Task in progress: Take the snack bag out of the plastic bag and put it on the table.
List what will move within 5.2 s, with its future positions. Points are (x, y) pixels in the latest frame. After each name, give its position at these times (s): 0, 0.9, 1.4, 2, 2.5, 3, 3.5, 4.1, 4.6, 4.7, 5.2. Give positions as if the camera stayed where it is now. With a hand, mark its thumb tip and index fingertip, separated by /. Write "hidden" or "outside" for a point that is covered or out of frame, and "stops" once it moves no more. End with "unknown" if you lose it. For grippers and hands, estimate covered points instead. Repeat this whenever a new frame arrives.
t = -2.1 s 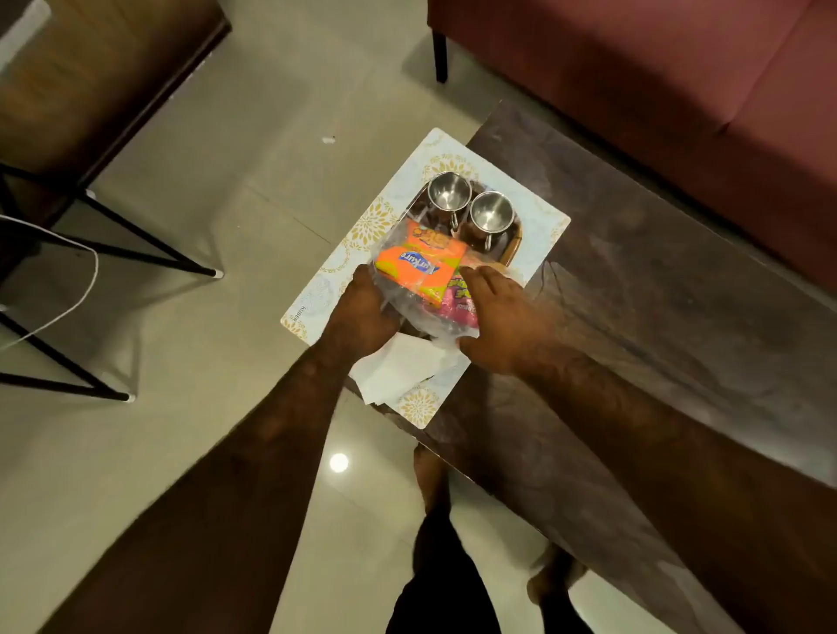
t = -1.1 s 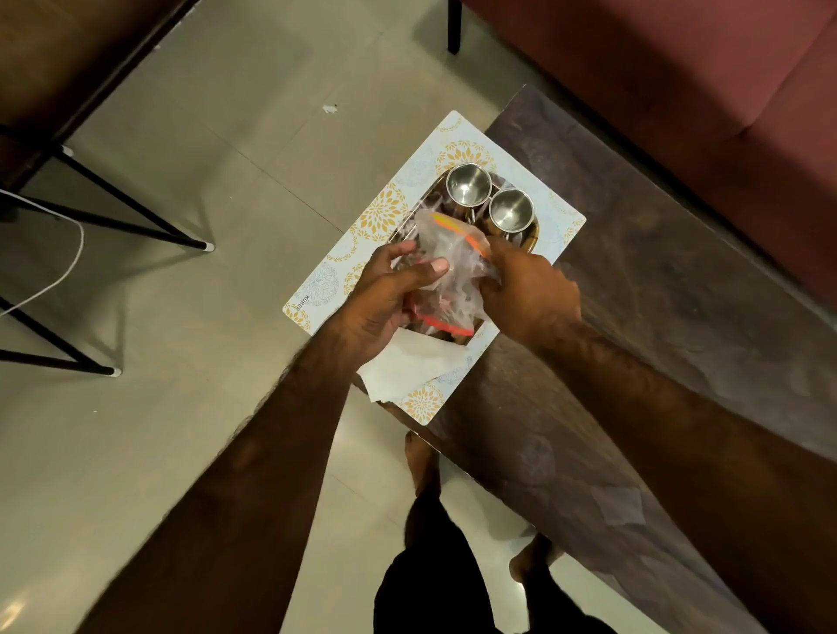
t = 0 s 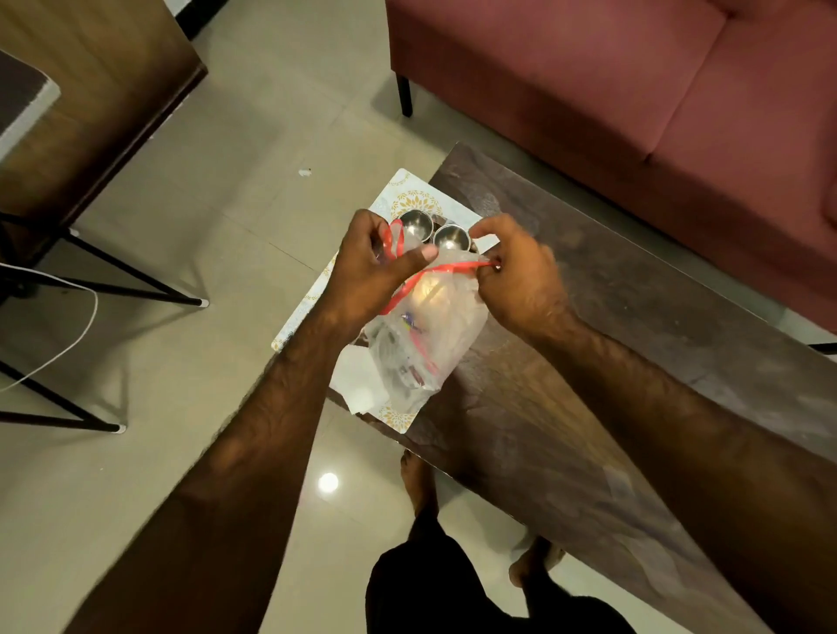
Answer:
clear plastic bag with red rim: (426, 318) (444, 291) (421, 294) (463, 292) (455, 287) (436, 318) (433, 352) (429, 301) stops
orange Kurkure snack packet: (425, 303) (417, 300) (410, 300) hidden hidden (415, 288) (431, 281) (569, 299) (500, 331) (496, 329) (501, 341)
pink Tedhe Medhe snack packet: (421, 348) (422, 334) (410, 341) (407, 347) (399, 344) (410, 348) (421, 342) (433, 335) (441, 337) (441, 337) (428, 335)
left hand: (427, 247)/(386, 244) (400, 332)/(385, 238) (385, 333)/(374, 238) (394, 346)/(402, 249) (388, 336)/(397, 250) (414, 313)/(406, 268) (423, 317)/(408, 274) (397, 359)/(387, 274) (402, 378)/(385, 273) (401, 379)/(384, 272) (413, 384)/(392, 273)
right hand: (484, 273)/(471, 238) (505, 292)/(500, 228) (419, 339)/(440, 246) (405, 308)/(401, 289) (413, 323)/(415, 286) (419, 286)/(429, 265) (462, 297)/(463, 276) (573, 317)/(571, 315) (507, 339)/(509, 343) (506, 340)/(506, 342) (521, 281)/(506, 258)

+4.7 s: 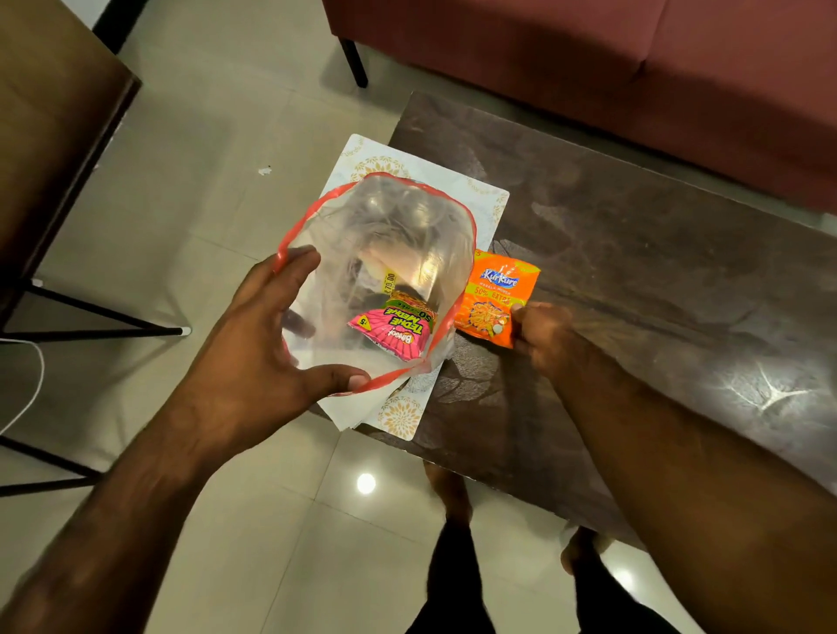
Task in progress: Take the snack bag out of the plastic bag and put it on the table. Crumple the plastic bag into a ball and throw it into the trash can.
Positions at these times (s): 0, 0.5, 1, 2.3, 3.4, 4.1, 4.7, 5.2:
clear plastic bag with red rim: (382, 277) (390, 277) (411, 301) (389, 316) (360, 295) (377, 267) (460, 284) outside
pink Tedhe Medhe snack packet: (396, 323) (386, 323) (399, 331) (441, 153) (483, 366) (492, 383) stops
left hand: (365, 390)/(322, 250) (386, 391)/(333, 249) (403, 393)/(337, 245) (374, 365)/(308, 237) (336, 345)/(295, 252) (423, 324)/(367, 246) (305, 213)/(358, 205) outside
right hand: (510, 310)/(509, 313) (506, 224)/(479, 196) (404, 302)/(374, 286) (446, 193)/(418, 166) (474, 362)/(479, 357) (380, 374)/(401, 264) (600, 353)/(664, 182) outside

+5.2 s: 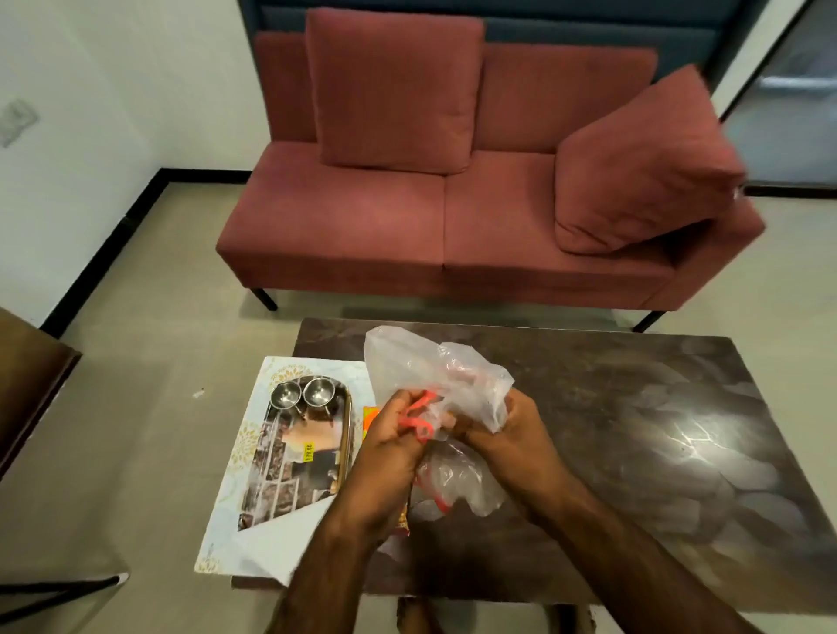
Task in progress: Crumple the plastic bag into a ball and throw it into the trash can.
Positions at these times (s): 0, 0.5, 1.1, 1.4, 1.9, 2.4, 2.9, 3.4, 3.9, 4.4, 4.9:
clear plastic bag with red rim: (438, 405) (584, 410) outside outside outside outside outside outside outside hidden hidden
left hand: (448, 419)/(450, 391) (526, 364)/(513, 324) outside outside outside outside outside outside outside outside outside
right hand: (446, 423)/(452, 382) (605, 400)/(597, 389) outside outside outside outside outside outside outside outside outside

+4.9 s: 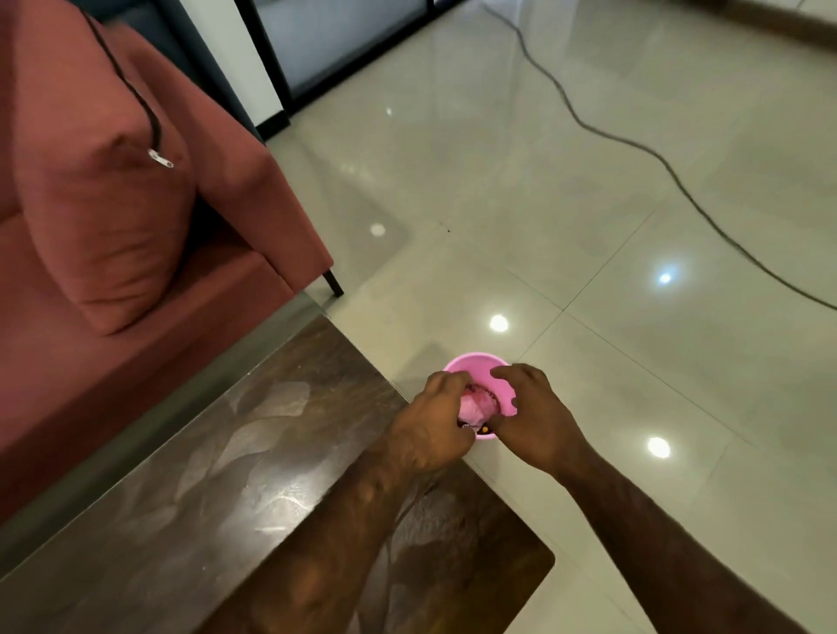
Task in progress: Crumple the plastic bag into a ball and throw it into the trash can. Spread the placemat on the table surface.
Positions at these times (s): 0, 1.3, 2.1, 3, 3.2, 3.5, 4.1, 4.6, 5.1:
left hand: (472, 432)/(469, 375) outside outside outside outside outside outside outside outside
right hand: (483, 415)/(490, 374) outside outside outside outside outside outside outside outside

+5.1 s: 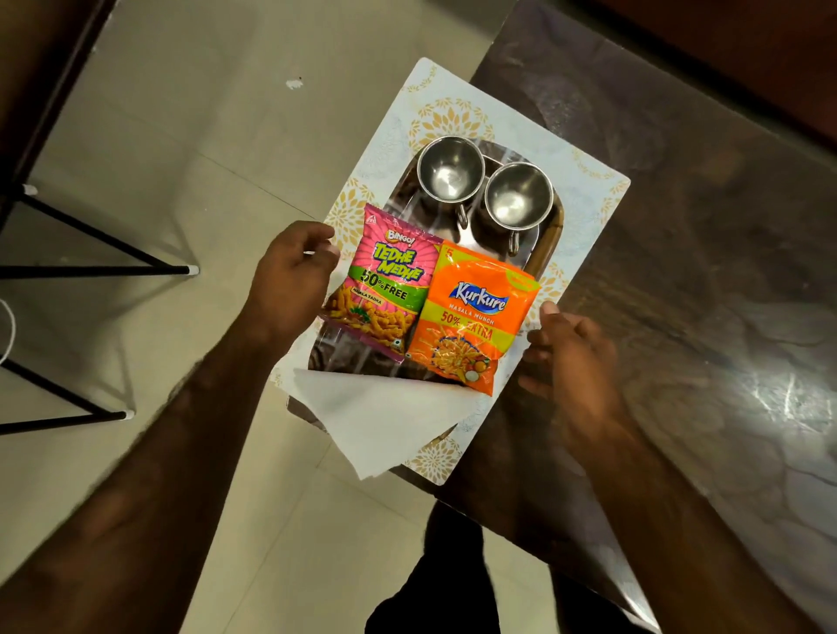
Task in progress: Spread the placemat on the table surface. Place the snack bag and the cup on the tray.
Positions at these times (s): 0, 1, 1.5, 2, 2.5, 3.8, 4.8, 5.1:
white placemat with gold floral pattern: (442, 272) (385, 217) (307, 207) (303, 145) (643, 272) outside outside outside
brown printed serving tray: (438, 275) (465, 298) (462, 291) stops
left hand: (329, 249)/(332, 234) (291, 212)/(299, 195) (139, 98)/(171, 51) unknown
right hand: (548, 302)/(533, 319) (521, 343)/(512, 328) (585, 355)/(584, 342) unknown

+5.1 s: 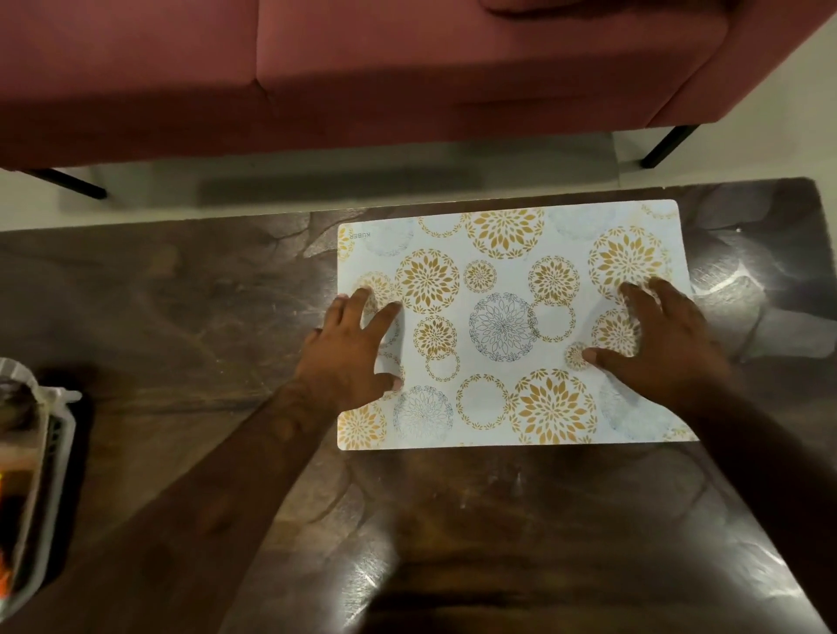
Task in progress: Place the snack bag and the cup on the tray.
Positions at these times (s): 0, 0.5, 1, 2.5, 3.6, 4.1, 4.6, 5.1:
orange Kurkure snack packet: (4, 569) (4, 569) (4, 569) (4, 569) (4, 569) (107, 534) (16, 533) outside
pink Tedhe Medhe snack packet: outside outside outside outside (36, 539) (42, 541) outside outside
brown printed serving tray: (16, 471) (16, 471) (16, 471) (146, 481) (150, 479) (116, 490) stops
white perforated plastic basket: (55, 477) (55, 477) hidden outside outside stops
left hand: (401, 385)/(394, 300) (254, 436)/(264, 424) outside outside (19, 535)/(17, 528) (45, 538)/(31, 538) outside outside
right hand: (585, 353)/(632, 287) (403, 452)/(384, 441) (84, 537)/(69, 528) (181, 526)/(176, 519) (198, 499)/(201, 511) (143, 491)/(163, 490) (51, 489)/(56, 489) outside

